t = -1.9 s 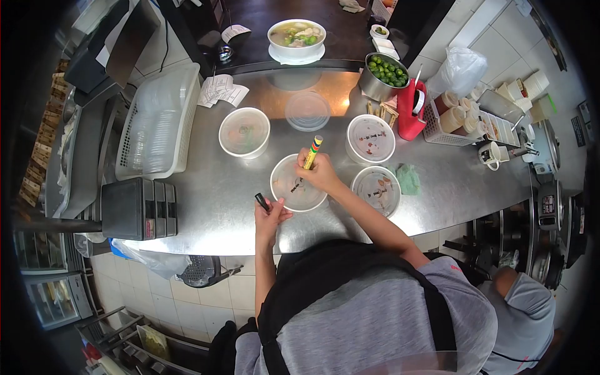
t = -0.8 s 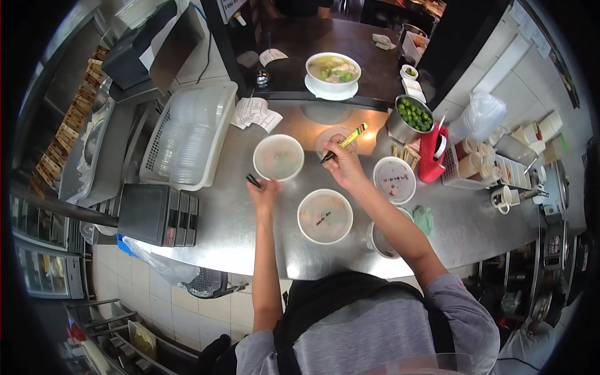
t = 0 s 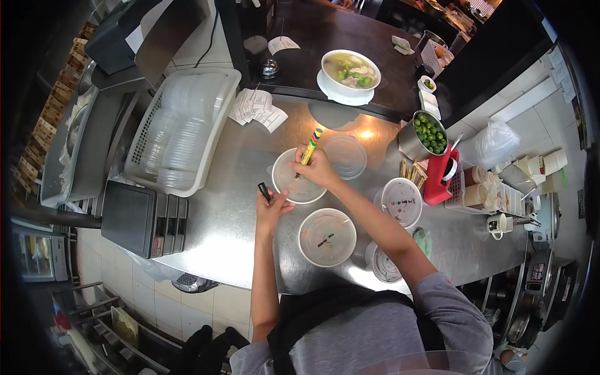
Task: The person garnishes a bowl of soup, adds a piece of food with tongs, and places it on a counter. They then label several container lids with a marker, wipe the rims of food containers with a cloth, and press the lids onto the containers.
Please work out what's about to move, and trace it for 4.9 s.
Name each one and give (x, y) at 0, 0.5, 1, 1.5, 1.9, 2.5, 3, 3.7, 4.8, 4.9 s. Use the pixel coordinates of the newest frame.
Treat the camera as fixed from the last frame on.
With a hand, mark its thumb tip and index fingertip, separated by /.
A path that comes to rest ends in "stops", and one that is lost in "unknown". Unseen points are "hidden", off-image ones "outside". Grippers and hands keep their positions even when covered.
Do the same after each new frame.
yellow marker: (308, 153) (310, 151) (311, 150) (311, 149) (305, 148) (301, 145) (339, 124) (373, 193) (458, 153) (460, 152)
black marker cap: (264, 191) (264, 192) (265, 191) (264, 191) (266, 194) (266, 194) (265, 188) (343, 217) hidden hidden
lidded white paper container: (299, 176) (299, 176) (299, 176) (300, 176) (304, 179) (305, 179) (305, 178) (305, 178) (317, 175) (325, 176)
left hand: (285, 191)/(271, 192) (286, 192)/(272, 193) (286, 191)/(272, 193) (285, 192)/(272, 194) (284, 192)/(273, 193) (284, 193)/(273, 193) (276, 189)/(269, 191) (352, 218)/(343, 218) (297, 185)/(288, 184) (303, 183)/(294, 181)
right hand: (291, 165)/(302, 164) (294, 162)/(304, 161) (297, 160)/(305, 158) (298, 159)/(305, 157) (300, 159)/(308, 157) (300, 156)/(304, 153) (314, 132)/(325, 136) (392, 184)/(412, 154) (464, 154)/(476, 144) (454, 169)/(461, 158)

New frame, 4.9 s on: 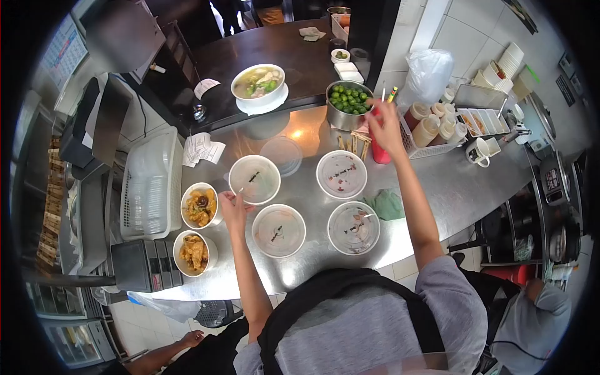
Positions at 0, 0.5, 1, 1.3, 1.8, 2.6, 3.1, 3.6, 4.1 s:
lidded white paper container: (254, 180) (264, 228) (270, 229) (270, 229) (270, 229) (274, 195) (257, 151) stops
lidded white container with red specks: (341, 174) (341, 171) (365, 226) (364, 223) (348, 210) (327, 151) (322, 137) stops
lidded white paper container: (353, 228) (353, 228) (353, 228) (353, 228) (324, 223) (319, 176) (317, 166) stops
clear plastic lid: (281, 156) (281, 156) (281, 156) (281, 156) (204, 178) (264, 240) (212, 311) (197, 293) (238, 305)
white paper tub of orange food: (191, 253) (191, 253) (191, 253) (191, 253) (191, 253) (191, 253) (191, 253) (184, 247) (238, 255)
white paper tub of orange food: hidden hidden hidden hidden (185, 300) (185, 300) (185, 300) (207, 289) (316, 243)
left hand: (239, 193)/(233, 194) (238, 242)/(236, 240) (240, 198)/(240, 197) (265, 166)/(259, 171) (180, 171)/(184, 168) (262, 224)/(260, 213) (199, 284)/(197, 279) (180, 269)/(179, 267) (224, 275)/(224, 275)
right hand: (369, 118)/(371, 104) (364, 175)/(363, 180) (393, 225)/(397, 230) (389, 234)/(397, 217) (369, 226)/(351, 224) (346, 162)/(335, 166) (262, 232)/(258, 235) (243, 254)/(246, 254) (350, 225)/(351, 227)

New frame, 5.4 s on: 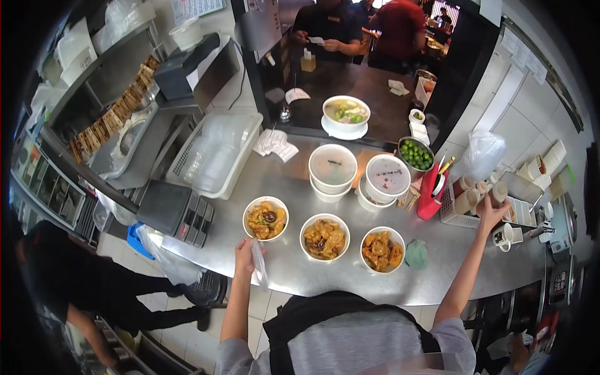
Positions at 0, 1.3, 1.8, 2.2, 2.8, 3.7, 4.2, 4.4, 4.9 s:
clear plastic lid: (260, 264) (161, 197) (158, 198) (155, 199) (178, 221) (344, 301) (346, 298) (342, 294) (348, 289)
white paper tub of orange food: (382, 250) (382, 250) (382, 250) (382, 250) (382, 250) (381, 250) (378, 257) (385, 267) (388, 270)
squeeze bottle of brown sauce: (498, 195) (317, 214) (371, 229) (386, 230) (428, 262) (486, 204) (480, 208) stops
green cloth: (416, 253) (416, 253) (416, 253) (416, 253) (416, 253) (416, 253) (414, 252) (418, 246) (404, 244)
left hand: (252, 237)/(254, 240) (140, 202)/(147, 198) (140, 200)/(146, 196) (140, 201)/(145, 197) (175, 195)/(185, 193) (372, 266)/(366, 260) (363, 266)/(361, 258) (372, 265)/(372, 261) (378, 262)/(377, 263)
right hand: (487, 194)/(502, 193) (307, 229)/(304, 206) (358, 241)/(358, 228) (374, 240)/(374, 218) (410, 273)/(416, 257) (481, 204)/(497, 199) (428, 256)/(429, 256) (420, 232)/(421, 229) (400, 250)/(395, 249)

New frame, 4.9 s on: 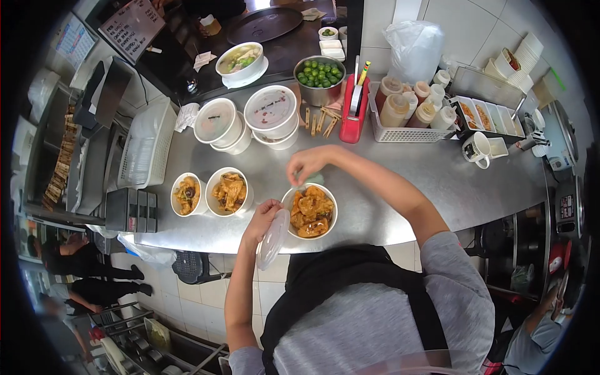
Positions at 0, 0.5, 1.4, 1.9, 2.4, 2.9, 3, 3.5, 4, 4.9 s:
clear plastic lid: (274, 239) (277, 230) (303, 192) (302, 195) (314, 197) (314, 197) (314, 197) (314, 197) (314, 197) (290, 184)
white paper tub of orange food: (310, 212) (300, 197) (301, 194) (301, 196) (314, 197) (314, 197) (314, 197) (314, 197) (314, 197) (289, 185)
green cloth: (313, 179) (337, 194) (355, 190) stops
left hand: (281, 206)/(283, 208) (268, 199)/(273, 201) (260, 182)/(267, 177) (275, 174)/(271, 172) (283, 174)/(281, 171) (340, 116)/(351, 131) (341, 113)/(355, 127) (356, 121)/(357, 124) (299, 144)/(294, 138) (263, 166)/(268, 160)
right hand: (304, 188)/(298, 187) (329, 188)/(325, 184) (323, 173)/(317, 166) (312, 169)/(317, 161) (352, 168)/(348, 168) (351, 111)/(363, 110) (352, 112)/(365, 109) (351, 209)/(350, 207) (338, 231)/(335, 227) (318, 219)/(315, 211)

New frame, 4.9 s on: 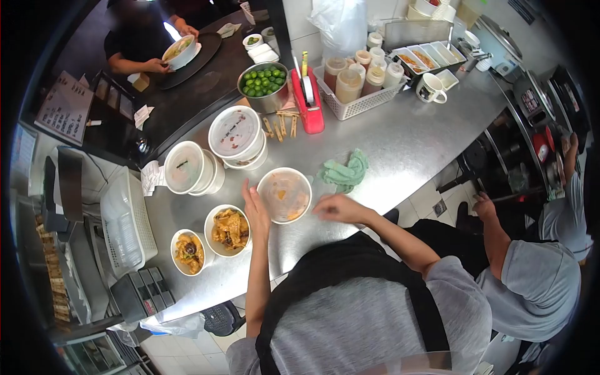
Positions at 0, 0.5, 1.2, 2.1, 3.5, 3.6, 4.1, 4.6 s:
yellow marker: (305, 65) (305, 65) (282, 117) (303, 145) (296, 168) stops
black marker cap: hidden hidden (276, 150) (262, 220) (267, 216) stops
clear plastic lid: (283, 195) (294, 191) stops
white paper tub of orange food: (283, 196) (294, 191) stops
left hand: (253, 188)/(252, 182) (265, 169)/(265, 166) (284, 165)/(274, 154) (278, 217)/(271, 221) (285, 212)/(277, 216) stops
right hand: (325, 214)/(319, 208) (311, 120)/(312, 123) (285, 100)/(277, 91) (312, 113)/(282, 154) (285, 184)/(295, 181) (285, 183)/(294, 180) stops

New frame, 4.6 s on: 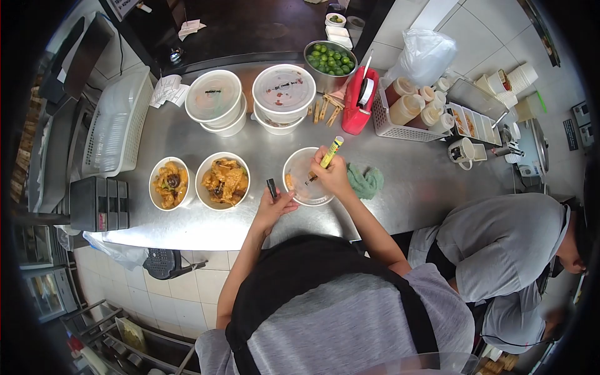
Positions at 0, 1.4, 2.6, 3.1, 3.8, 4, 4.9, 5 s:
yellow marker: (329, 156) (337, 150) (314, 154) (377, 74) stops
black marker cap: (272, 187) (275, 189) (293, 180) hidden hidden hidden hidden hidden
clear plastic lid: (310, 176) (312, 176) (309, 151) stops
white paper tub of orange food: (223, 180) (223, 180) (223, 180) (223, 181) (248, 207) (250, 211) (244, 196) (246, 193)
white paper tub of orange food: (310, 176) (312, 176) (309, 152) stops
green cloth: (366, 181) (366, 181) (366, 181) (366, 181) (310, 213) (287, 217) (266, 225) (267, 226)
left hand: (292, 193)/(281, 192) (292, 192)/(285, 194) (302, 183)/(289, 176) (204, 156)/(204, 156) (235, 180)/(236, 177) (240, 183)/(239, 181) (214, 199)/(214, 201) (218, 204)/(219, 206)
right hand: (313, 162)/(322, 164) (320, 154)/(329, 160) (311, 151)/(325, 128) (388, 64)/(393, 53) (291, 198)/(299, 197) (254, 176)/(260, 177) (269, 199)/(274, 197) (271, 197)/(275, 197)

